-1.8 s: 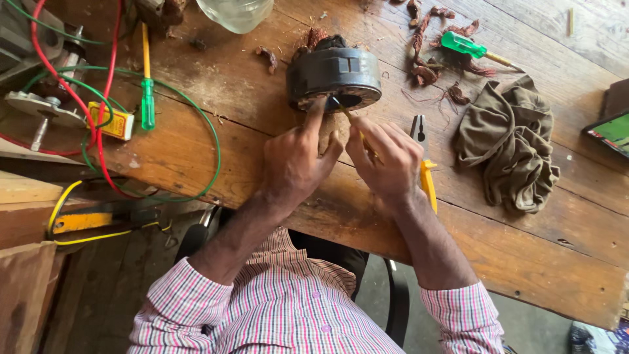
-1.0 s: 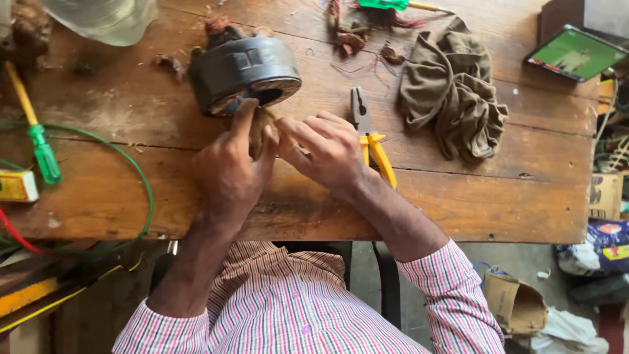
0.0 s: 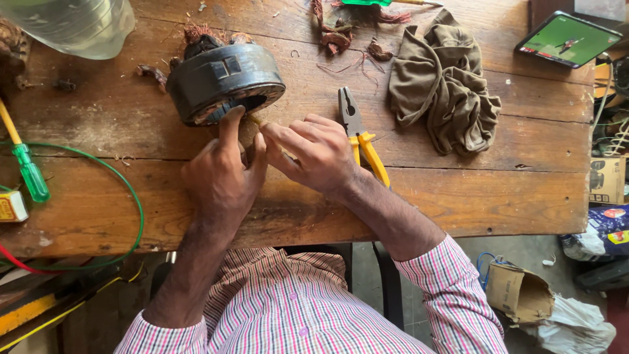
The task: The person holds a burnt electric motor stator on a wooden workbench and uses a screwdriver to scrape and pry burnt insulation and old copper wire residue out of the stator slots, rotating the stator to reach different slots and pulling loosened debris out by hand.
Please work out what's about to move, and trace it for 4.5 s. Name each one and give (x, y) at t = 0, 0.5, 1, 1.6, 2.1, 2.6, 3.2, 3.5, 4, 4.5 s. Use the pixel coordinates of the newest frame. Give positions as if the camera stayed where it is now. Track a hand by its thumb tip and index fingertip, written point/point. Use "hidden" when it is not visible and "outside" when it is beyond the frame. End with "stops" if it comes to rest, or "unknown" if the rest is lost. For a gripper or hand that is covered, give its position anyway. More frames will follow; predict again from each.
dark round motor stator with burnt copper windings: (225, 80) (225, 80) (227, 80) (228, 78) (233, 78) (241, 77) (243, 76) (243, 76) (240, 74) (234, 75)
yellow-handled screwdriver: (273, 136) (271, 133) (267, 123) (268, 124) (282, 136) (280, 133) (278, 131) (276, 130) (276, 119) (277, 123)
left hand: (261, 138)/(238, 106) (256, 134)/(239, 105) (246, 127)/(243, 118) (244, 129)/(240, 117) (246, 127)/(195, 99) (253, 113)/(220, 77) (256, 114)/(224, 79) (254, 111)/(222, 76) (253, 112)/(220, 69) (246, 118)/(231, 105)
right hand: (270, 144)/(267, 126) (269, 141)/(266, 128) (269, 134)/(263, 117) (268, 132)/(266, 117) (282, 135)/(281, 131) (277, 138)/(272, 125) (277, 138)/(274, 127) (277, 140)/(271, 128) (275, 126)/(270, 110) (274, 129)/(271, 115)

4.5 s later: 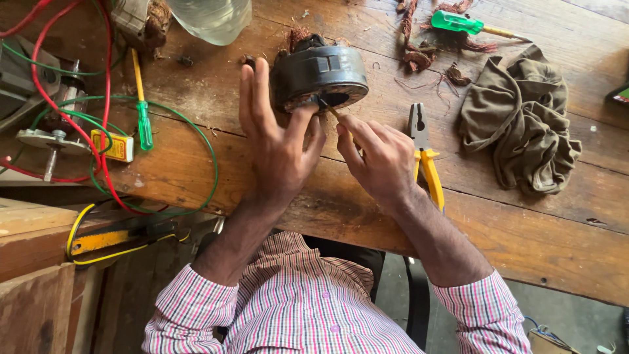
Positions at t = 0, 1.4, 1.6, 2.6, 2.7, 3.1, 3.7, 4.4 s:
dark round motor stator with burnt copper windings: (318, 76) (324, 76) (328, 76) (328, 76) (329, 76) (329, 75) (331, 73) (326, 76)
yellow-handled screwdriver: (345, 125) (348, 135) (345, 134) (336, 140) (338, 139) (334, 140) (356, 134) (353, 134)
left hand: (317, 116)/(309, 101) (326, 122)/(303, 90) (336, 126)/(314, 70) (332, 120)/(316, 72) (328, 116)/(313, 74) (328, 113)/(317, 69) (328, 113)/(321, 78) (331, 140)/(317, 99)
right hand: (341, 131)/(342, 117) (345, 139)/(349, 131) (342, 139)/(346, 124) (333, 151)/(333, 109) (335, 154)/(331, 115) (328, 146)/(332, 111) (351, 145)/(349, 126) (345, 140)/(345, 117)

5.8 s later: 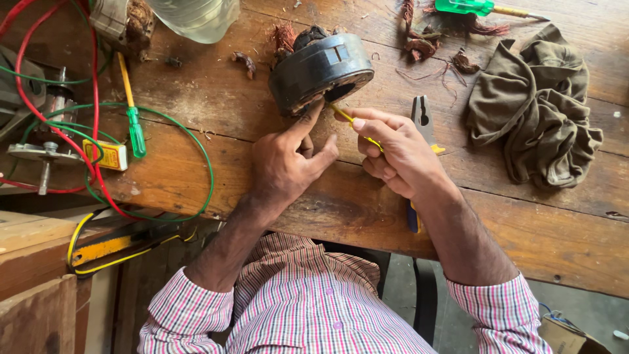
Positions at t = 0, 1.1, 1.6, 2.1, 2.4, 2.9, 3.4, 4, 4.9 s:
dark round motor stator with burnt copper windings: (320, 72) (329, 68) (327, 69) (307, 59) (311, 56) (317, 64) stops
yellow-handled screwdriver: (359, 128) (343, 131) (346, 137) (339, 128) (340, 126) (352, 122) (361, 118) (357, 121) (355, 128)
left hand: (337, 144)/(320, 93) (335, 129)/(326, 70) (326, 115)/(328, 73) (333, 120)/(283, 45) (332, 111)/(289, 38) (294, 97)/(257, 39) (172, 56)/(203, 58) (218, 41)/(245, 57) (317, 91)/(300, 35)
right hand: (361, 122)/(345, 114) (346, 142)/(338, 126) (352, 128)/(330, 134) (343, 131)/(322, 131) (340, 134)/(326, 121) (345, 127)/(349, 112) (354, 122)/(358, 110) (349, 126)/(351, 110) (346, 130)/(347, 107)

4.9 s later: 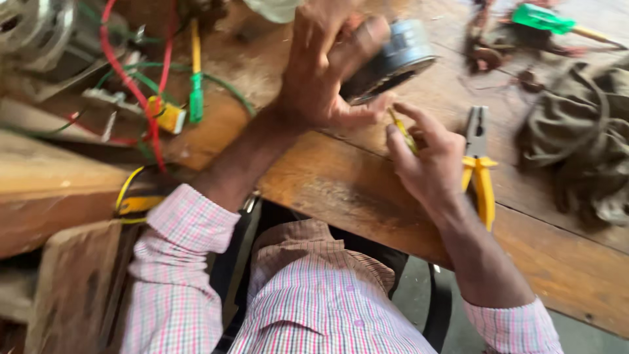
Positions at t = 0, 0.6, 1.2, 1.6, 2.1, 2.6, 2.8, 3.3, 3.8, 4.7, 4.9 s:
dark round motor stator with burnt copper windings: (384, 59) (384, 63) (389, 69) (389, 69) (386, 70) (384, 70) (380, 64) (383, 57) (386, 53) (396, 51) (399, 50)
yellow-handled screwdriver: (402, 129) (394, 130) (409, 126) (409, 124) (409, 128) (410, 125) (405, 117) (398, 114) (402, 104) stops
left hand: (378, 85)/(378, 25) (369, 95)/(391, 74) (368, 125)/(352, 104) (385, 143)/(377, 100) (377, 136)/(370, 113) (382, 140)/(371, 114) (377, 135)/(371, 101) (376, 131)/(376, 87) (366, 112)/(373, 79) (365, 97)/(385, 51) (369, 99)/(383, 48)
right hand: (392, 130)/(397, 107) (395, 143)/(389, 123) (405, 134)/(407, 113) (406, 131)/(407, 109) (405, 130)/(406, 113) (404, 127)/(408, 111) (400, 122)/(404, 106) (394, 128)/(394, 95) (393, 107)/(397, 91) (397, 111)/(398, 93) (401, 108)/(399, 90)

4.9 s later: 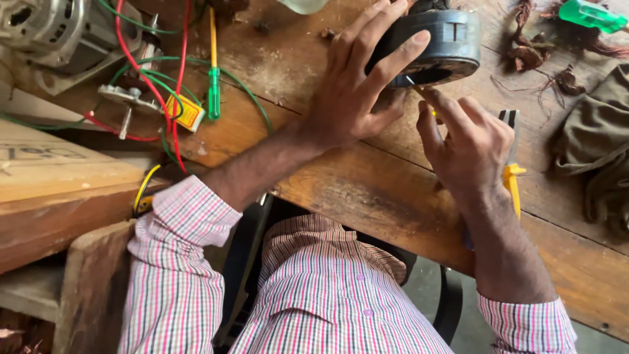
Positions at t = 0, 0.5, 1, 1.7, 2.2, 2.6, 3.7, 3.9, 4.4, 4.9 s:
yellow-handled screwdriver: (429, 105) (438, 102) (442, 100) (441, 107) (442, 109) (442, 108) (443, 106) (441, 105) (444, 104) (431, 113)
left hand: (391, 95)/(413, 44) (404, 96)/(427, 39) unknown
right hand: (425, 106)/(425, 87) (431, 103)/(433, 90) (438, 103)/(438, 90) (435, 104)/(438, 91) (434, 103)/(436, 93) (434, 105)/(437, 93) (440, 108)/(441, 98) (437, 106)/(438, 97) (439, 104)/(442, 100) (428, 119)/(433, 102)

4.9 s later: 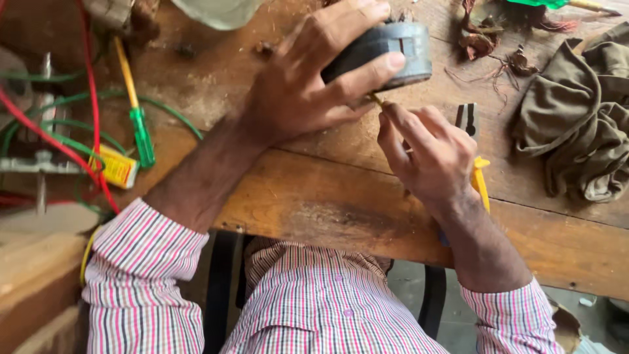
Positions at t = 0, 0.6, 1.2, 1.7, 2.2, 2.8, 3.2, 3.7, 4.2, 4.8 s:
dark round motor stator with burnt copper windings: (376, 56) (371, 57) (370, 56) (372, 56) (367, 55) (357, 51) stops
yellow-handled screwdriver: (389, 113) (390, 114) (379, 109) (390, 121) (379, 105) (378, 97) (380, 100) stops
left hand: (361, 102)/(388, 65) (350, 82)/(351, 23) (347, 48)/(332, 39) (345, 42)/(333, 34) (329, 33)/(329, 23) (311, 24)/(295, 43) (312, 25)/(293, 47) (313, 26)/(325, 33) (316, 27)/(328, 35) (317, 29)/(324, 35)
right hand: (387, 119)/(389, 102) (389, 116)/(388, 104) (373, 118)/(375, 101) (372, 112)/(374, 98) (365, 96)/(368, 77) (358, 79)/(357, 73) (360, 80)/(352, 71) (366, 93)/(367, 74) (369, 87)/(370, 70) (366, 88)/(365, 74)

